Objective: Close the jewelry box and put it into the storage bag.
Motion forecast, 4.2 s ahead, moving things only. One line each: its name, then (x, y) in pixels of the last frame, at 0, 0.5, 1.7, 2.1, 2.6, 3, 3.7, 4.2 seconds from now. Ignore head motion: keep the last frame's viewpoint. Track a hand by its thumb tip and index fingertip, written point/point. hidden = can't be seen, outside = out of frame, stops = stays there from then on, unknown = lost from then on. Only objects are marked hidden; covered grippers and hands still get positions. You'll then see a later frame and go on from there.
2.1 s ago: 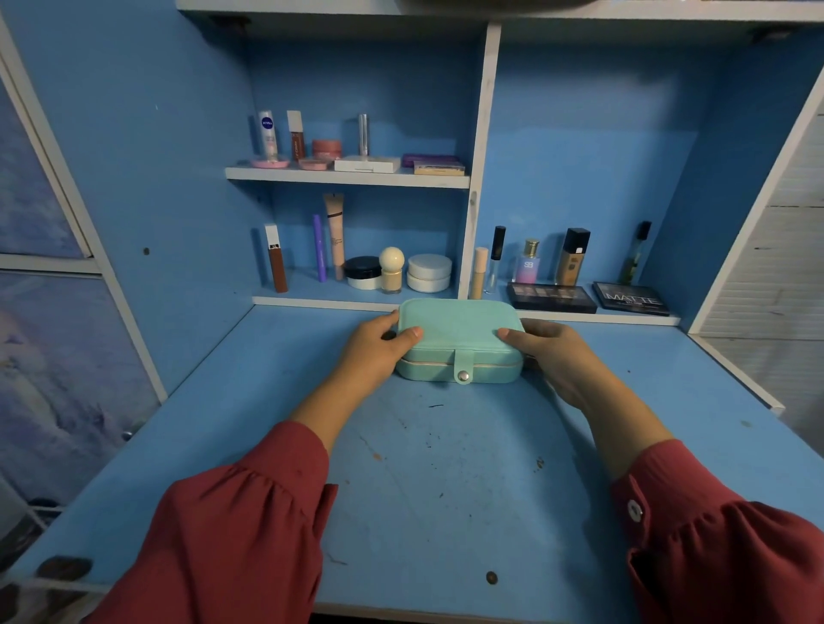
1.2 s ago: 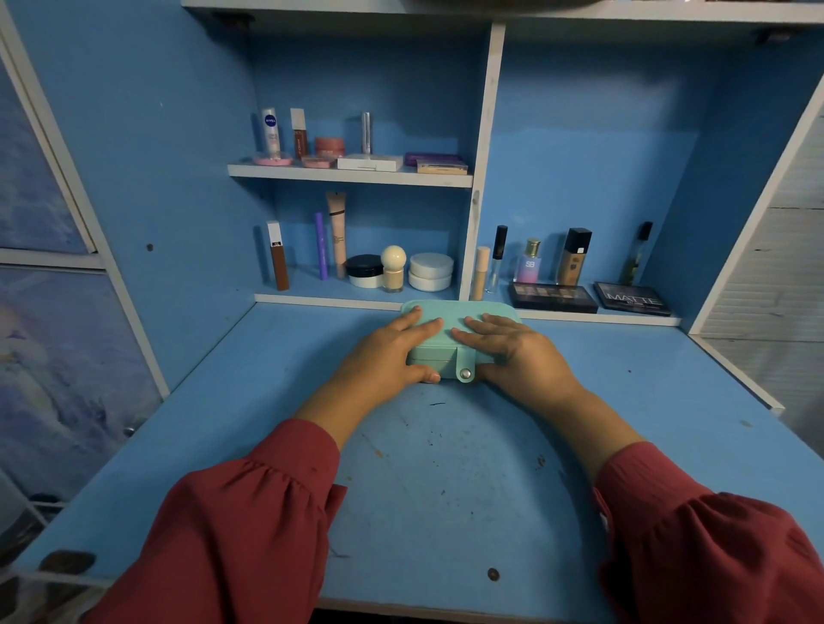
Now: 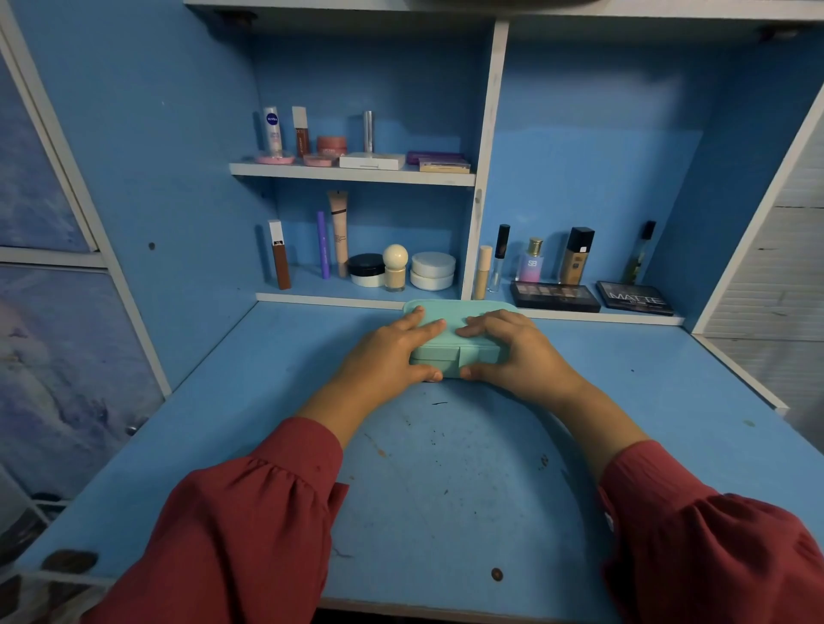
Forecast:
mint green jewelry box: (461, 340) (460, 340) (530, 331) (555, 324) stops
left hand: (440, 371)/(442, 313) (440, 372)/(442, 313) (501, 342)/(480, 302) (499, 307)/(458, 267) (480, 8)/outside outside outside outside
right hand: (461, 373)/(457, 329) (459, 369)/(460, 331) (582, 324)/(566, 318) (570, 276)/(579, 272) outside outside outside outside

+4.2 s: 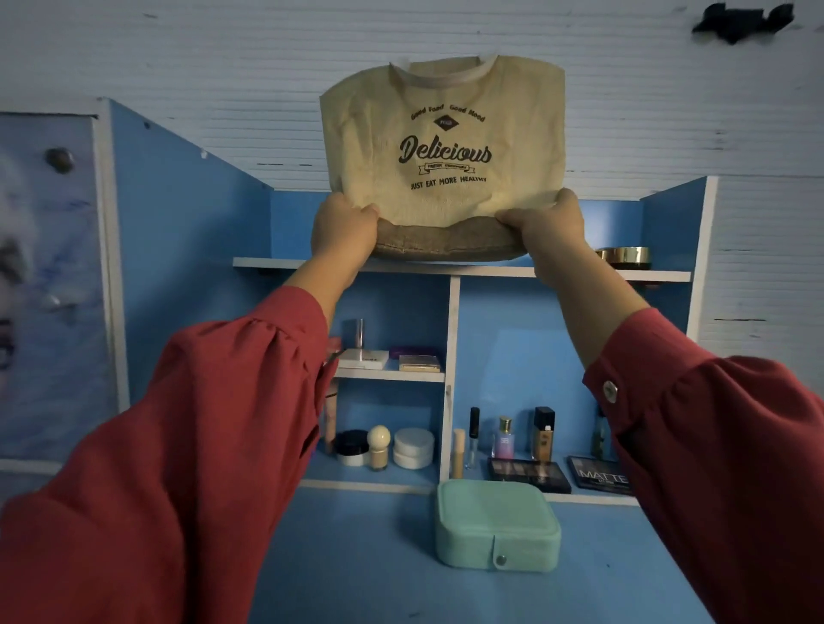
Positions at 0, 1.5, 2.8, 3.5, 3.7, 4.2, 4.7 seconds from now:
beige "Delicious" zippered storage bag: (444, 158) (391, 551) (374, 543) (371, 550) stops
left hand: (370, 202)/(363, 209) (325, 421)/(333, 415) (392, 481)/(398, 484) (394, 483)/(399, 483) (391, 482)/(395, 482) (387, 484)/(393, 488) (390, 485)/(395, 490)
right hand: (501, 209)/(538, 198) (492, 526)/(494, 535) (505, 474)/(504, 475) (470, 477)/(482, 482) (491, 490)/(493, 476) (496, 483)/(506, 480) (480, 492)/(481, 487)

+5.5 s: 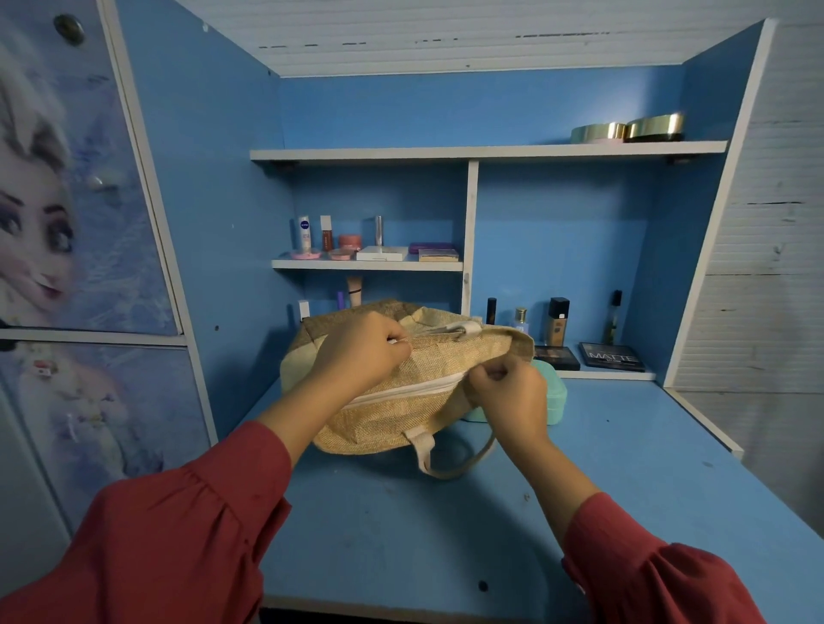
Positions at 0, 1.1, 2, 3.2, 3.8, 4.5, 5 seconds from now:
mint green jewelry box: (551, 394) (551, 394) (551, 394) (551, 394) (526, 390) (544, 387) (562, 362)
beige "Delicious" zippered storage bag: (402, 382) (402, 382) (399, 360) (394, 371) (402, 369) (400, 365) (389, 356)
left hand: (406, 342)/(410, 347) (422, 355)/(411, 360) (395, 325)/(387, 326) (375, 294)/(371, 299) (387, 298)/(386, 304) (386, 296)/(386, 302) (371, 290)/(370, 294)
right hand: (481, 372)/(478, 385) (431, 389)/(426, 395) (389, 366)/(395, 370) (407, 392)/(420, 410) (545, 377)/(548, 388) (538, 356)/(559, 374) (577, 330)/(603, 333)

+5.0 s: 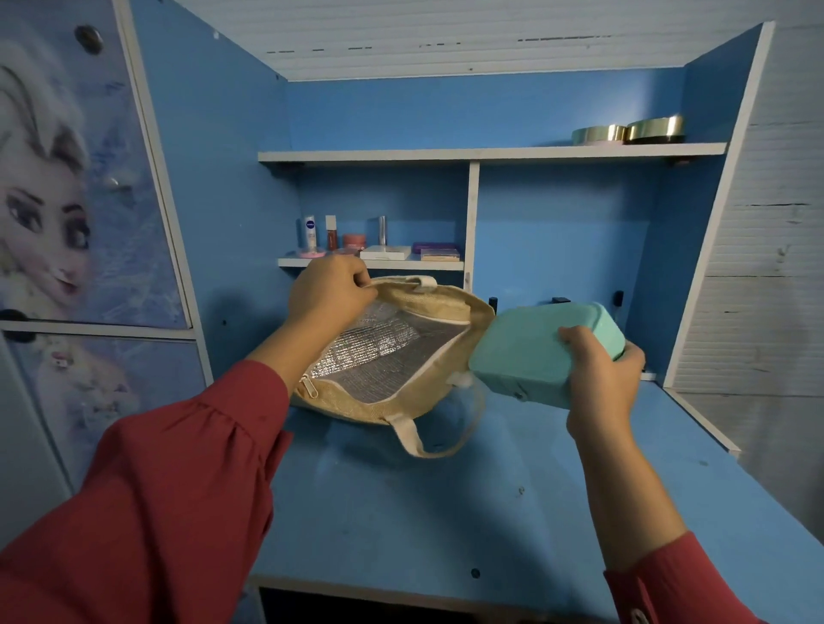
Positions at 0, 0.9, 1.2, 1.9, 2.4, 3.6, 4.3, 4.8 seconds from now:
mint green jewelry box: (543, 352) (393, 356) (391, 363) (390, 359) (389, 369) (386, 381) (395, 377) (396, 384)
beige "Delicious" zippered storage bag: (389, 351) (393, 363) (392, 364) (403, 359) (400, 371) (405, 380) (405, 376) (406, 382)
left hand: (372, 287)/(371, 291) (392, 296)/(390, 301) (391, 299)/(388, 304) (386, 281)/(381, 289) (392, 303)/(388, 309) (399, 309)/(394, 315) (396, 313)/(392, 318) (406, 320)/(396, 323)
right hand: (571, 328)/(598, 331) (410, 332)/(415, 358) (409, 343)/(418, 377) (413, 345)/(432, 381) (401, 352)/(400, 377) (422, 368)/(426, 367) (431, 386)/(431, 355) (445, 394)/(440, 362)

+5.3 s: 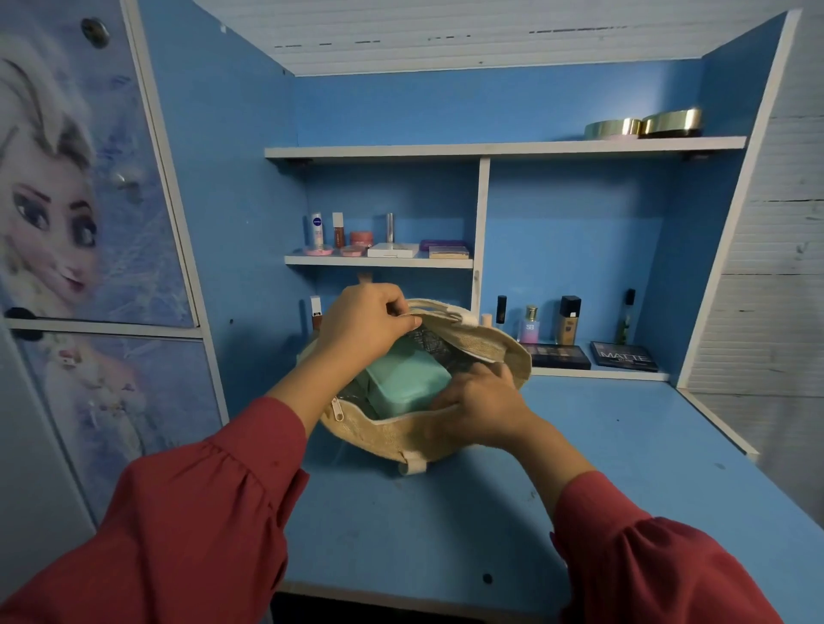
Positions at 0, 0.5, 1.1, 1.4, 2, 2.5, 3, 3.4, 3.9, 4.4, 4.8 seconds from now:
left hand: (420, 316)/(407, 320) (425, 326)/(414, 327) (426, 335)/(416, 332) (411, 360)/(409, 332) (402, 348)/(395, 349) (404, 347)/(398, 347) (362, 371)/(369, 341) (331, 382)/(339, 386) (328, 387)/(335, 390) (325, 393)/(334, 390) (313, 392)/(336, 384)
right hand: (428, 418)/(433, 413) (385, 406)/(433, 355) (398, 407)/(429, 368) (398, 409)/(425, 369) (412, 409)/(413, 406) (323, 406)/(334, 400) (351, 401)/(349, 407) (345, 394)/(345, 400) (350, 386)/(350, 390) (355, 397)/(362, 407) (415, 396)/(419, 398)

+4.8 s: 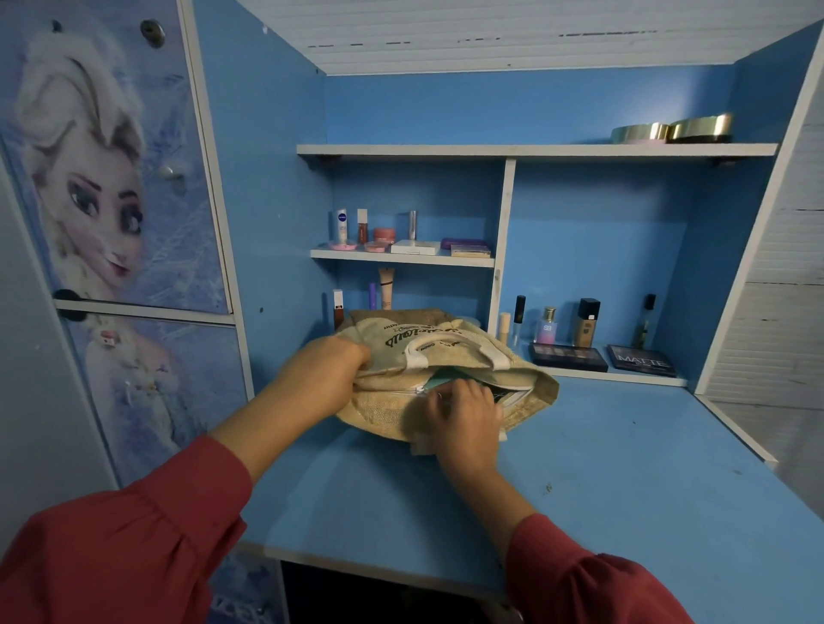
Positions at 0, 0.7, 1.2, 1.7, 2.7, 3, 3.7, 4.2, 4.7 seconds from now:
beige "Delicious" zippered storage bag: (438, 378) (435, 381) (434, 382) (434, 382) (451, 394) (465, 393) (481, 357) stops
left hand: (339, 379)/(360, 373) (392, 369)/(396, 375) (403, 369)/(405, 371) (402, 370)/(405, 372) (380, 323)/(369, 332) (373, 357)/(366, 355) (429, 376)/(414, 389) (392, 285)/(371, 283) (409, 300)/(408, 313)
right hand: (436, 389)/(439, 391) (465, 399)/(471, 403) (522, 397)/(527, 403) (558, 394)/(569, 405) (545, 352)/(549, 356) (548, 323)/(550, 319) (466, 252)/(440, 242) (459, 247)/(448, 233) (603, 345)/(601, 341)

